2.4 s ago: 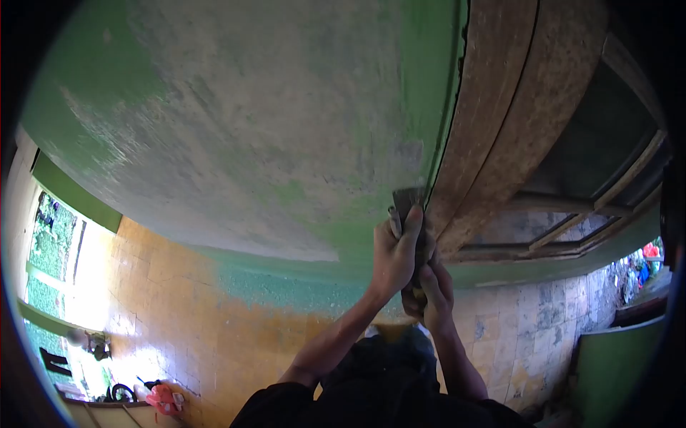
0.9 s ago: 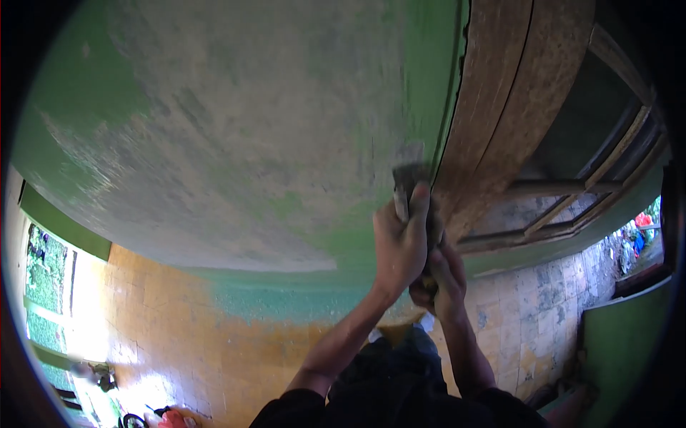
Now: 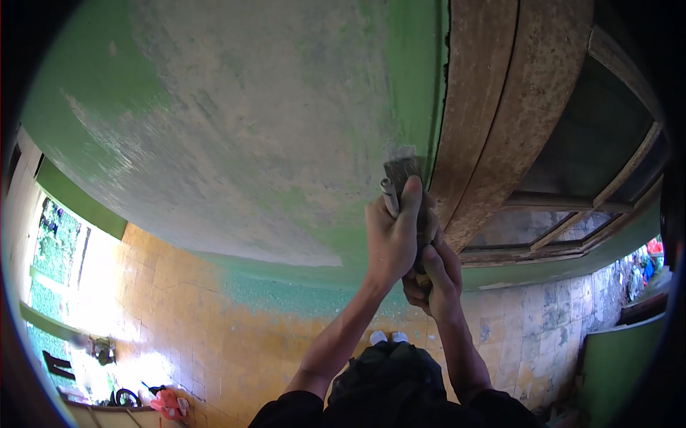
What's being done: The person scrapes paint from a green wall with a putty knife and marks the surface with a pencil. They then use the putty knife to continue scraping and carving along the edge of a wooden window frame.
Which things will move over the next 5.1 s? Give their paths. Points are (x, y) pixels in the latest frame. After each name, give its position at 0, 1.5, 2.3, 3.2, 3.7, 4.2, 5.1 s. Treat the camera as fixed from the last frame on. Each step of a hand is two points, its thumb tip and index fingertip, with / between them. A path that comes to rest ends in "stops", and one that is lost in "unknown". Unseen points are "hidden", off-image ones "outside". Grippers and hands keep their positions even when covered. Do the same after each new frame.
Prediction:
metal putty knife: (408, 193) (410, 209) (415, 203) (407, 199) (408, 190) (408, 210) (410, 209)
short pale pencil: (390, 196) (395, 212) (402, 207) (394, 203) (393, 192) (394, 215) (396, 213)
left hand: (414, 176)/(426, 210) (414, 194)/(424, 223) (422, 188)/(431, 219) (414, 183)/(422, 220) (413, 173)/(421, 211) (414, 196)/(419, 229) (415, 195)/(421, 226)
right hand: (428, 252)/(409, 236) (428, 256)/(411, 244) (436, 247)/(414, 234) (430, 249)/(409, 235) (428, 245)/(410, 221) (426, 258)/(406, 241) (431, 253)/(410, 234)

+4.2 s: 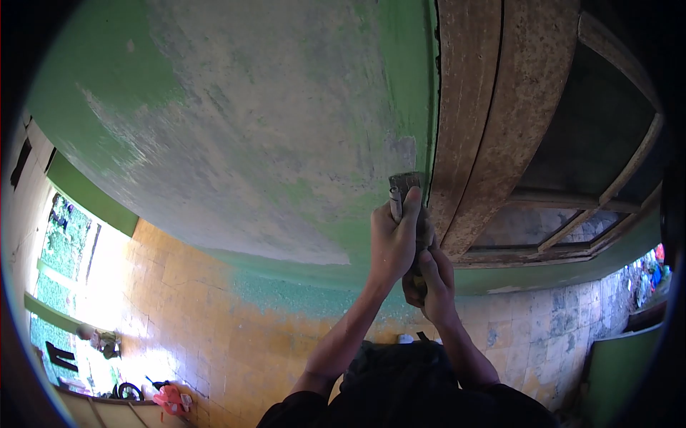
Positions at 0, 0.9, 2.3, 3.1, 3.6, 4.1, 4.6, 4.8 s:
left hand: (415, 188)/(420, 220) (416, 187)/(423, 218) (411, 191)/(428, 195) (408, 183)/(424, 203) (408, 185)/(420, 212) stops
right hand: (427, 249)/(408, 233) (432, 245)/(412, 227) (420, 263)/(422, 226) (403, 267)/(417, 224) (405, 265)/(419, 224) (409, 265)/(422, 220) (412, 264)/(423, 221) (411, 260)/(424, 217)

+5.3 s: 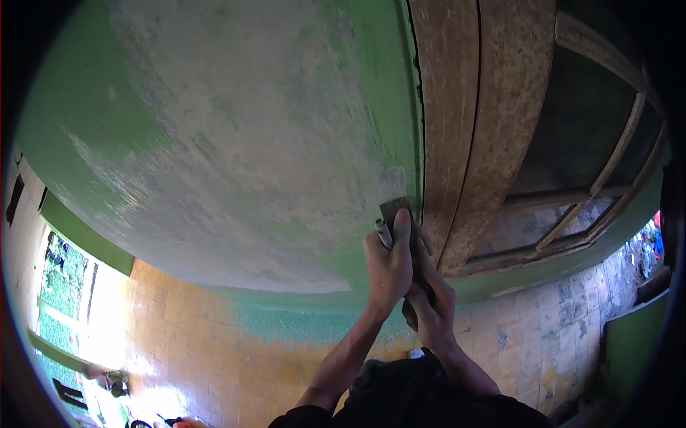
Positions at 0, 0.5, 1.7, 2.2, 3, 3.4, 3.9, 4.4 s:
metal putty knife: (404, 226) (406, 230) (404, 204) (408, 227) stops
short pale pencil: (385, 233) (385, 236) (383, 211) (389, 233) stops
left hand: (401, 209)/(420, 241) (402, 213)/(421, 244) (402, 189)/(421, 224) (406, 207)/(422, 240) (405, 202)/(418, 237) (406, 210)/(420, 242) (405, 213)/(418, 242) (404, 205)/(418, 237)
right hand: (412, 287)/(418, 239) (415, 290)/(420, 246) (417, 274)/(420, 225) (418, 283)/(423, 238) (417, 278)/(420, 238) (417, 286)/(421, 247) (416, 287)/(417, 250) (419, 281)/(421, 239)

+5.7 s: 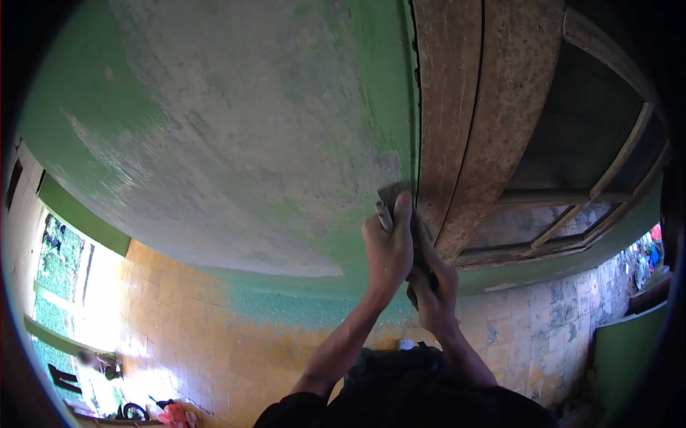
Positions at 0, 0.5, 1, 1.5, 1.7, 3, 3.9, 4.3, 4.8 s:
metal putty knife: (403, 212) (402, 204) (401, 216) (403, 209) (404, 215) (438, 238) (413, 207) (406, 217) (410, 202)
short pale pencil: (385, 215) (383, 208) (382, 221) (384, 211) (385, 218) (375, 259) (391, 212) (385, 226) (387, 211)
left hand: (403, 194)/(412, 227) (403, 184)/(415, 220) (401, 200)/(408, 232) (403, 189)/(414, 223) (403, 192)/(412, 224) (394, 237)/(411, 230) (410, 191)/(426, 215) (403, 202)/(419, 227) (407, 186)/(429, 218)
right hand: (416, 268)/(420, 223) (414, 266)/(419, 224) (413, 276)/(417, 235) (416, 270)/(420, 225) (416, 268)/(420, 225) (446, 282)/(455, 237) (422, 263)/(421, 227) stops

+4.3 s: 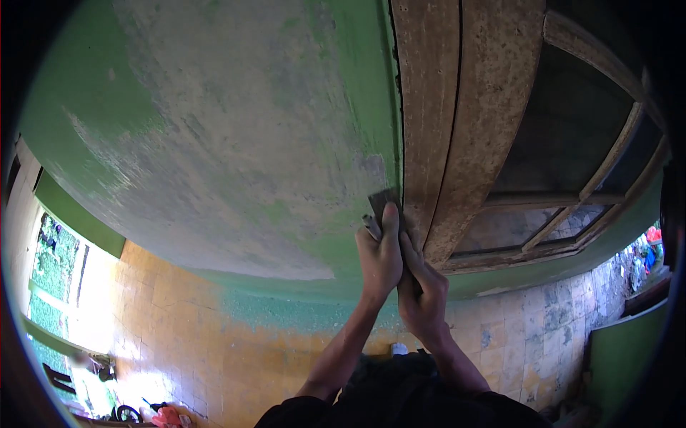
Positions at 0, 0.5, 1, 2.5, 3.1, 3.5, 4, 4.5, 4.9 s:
metal putty knife: (392, 218) (395, 204) (393, 209) (395, 204) (395, 202) (388, 219) (387, 220) (383, 214) (387, 210)
short pale pencil: (372, 227) (373, 212) (371, 216) (374, 207) (372, 204) (369, 223) (366, 224) (363, 214) (366, 211)
left hand: (389, 203)/(405, 228) (392, 187)/(414, 219) (391, 193)/(409, 219) (395, 196)/(410, 224) (393, 181)/(412, 215) (385, 200)/(403, 229) (386, 202)/(401, 232) (380, 190)/(397, 226) (385, 187)/(403, 223)
right hand: (406, 267)/(404, 233) (405, 262)/(403, 229) (398, 268)/(397, 236) (401, 265)/(395, 234) (399, 261)/(395, 229) (393, 276)/(396, 242) (395, 273)/(390, 242) (394, 265)/(388, 232) (398, 268)/(390, 233)

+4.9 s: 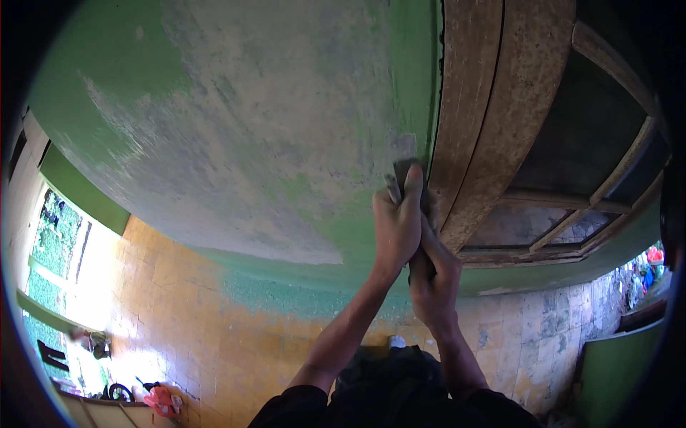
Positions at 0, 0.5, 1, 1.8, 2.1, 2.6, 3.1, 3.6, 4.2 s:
metal putty knife: (414, 190) (420, 191) (419, 161) (426, 171) (421, 185) (418, 163) (411, 217) (413, 234) (413, 231)
short pale pencil: (393, 189) (400, 188) (391, 152) (405, 170) (401, 187) (395, 166) (397, 221) (403, 243) (403, 240)
left hand: (414, 167)/(428, 205) (422, 167)/(433, 204) (413, 135)/(434, 177) (426, 141)/(443, 181) (417, 150)/(438, 184) (418, 142)/(437, 185) (411, 201)/(423, 229) (413, 227)/(419, 248) (413, 219)/(416, 245)
right hand: (419, 250)/(416, 213) (428, 249)/(423, 215) (428, 235)/(420, 194) (437, 232)/(432, 191) (432, 238)/(426, 201) (426, 235)/(421, 194) (417, 260)/(416, 229) (424, 264)/(424, 234) (425, 262)/(425, 230)

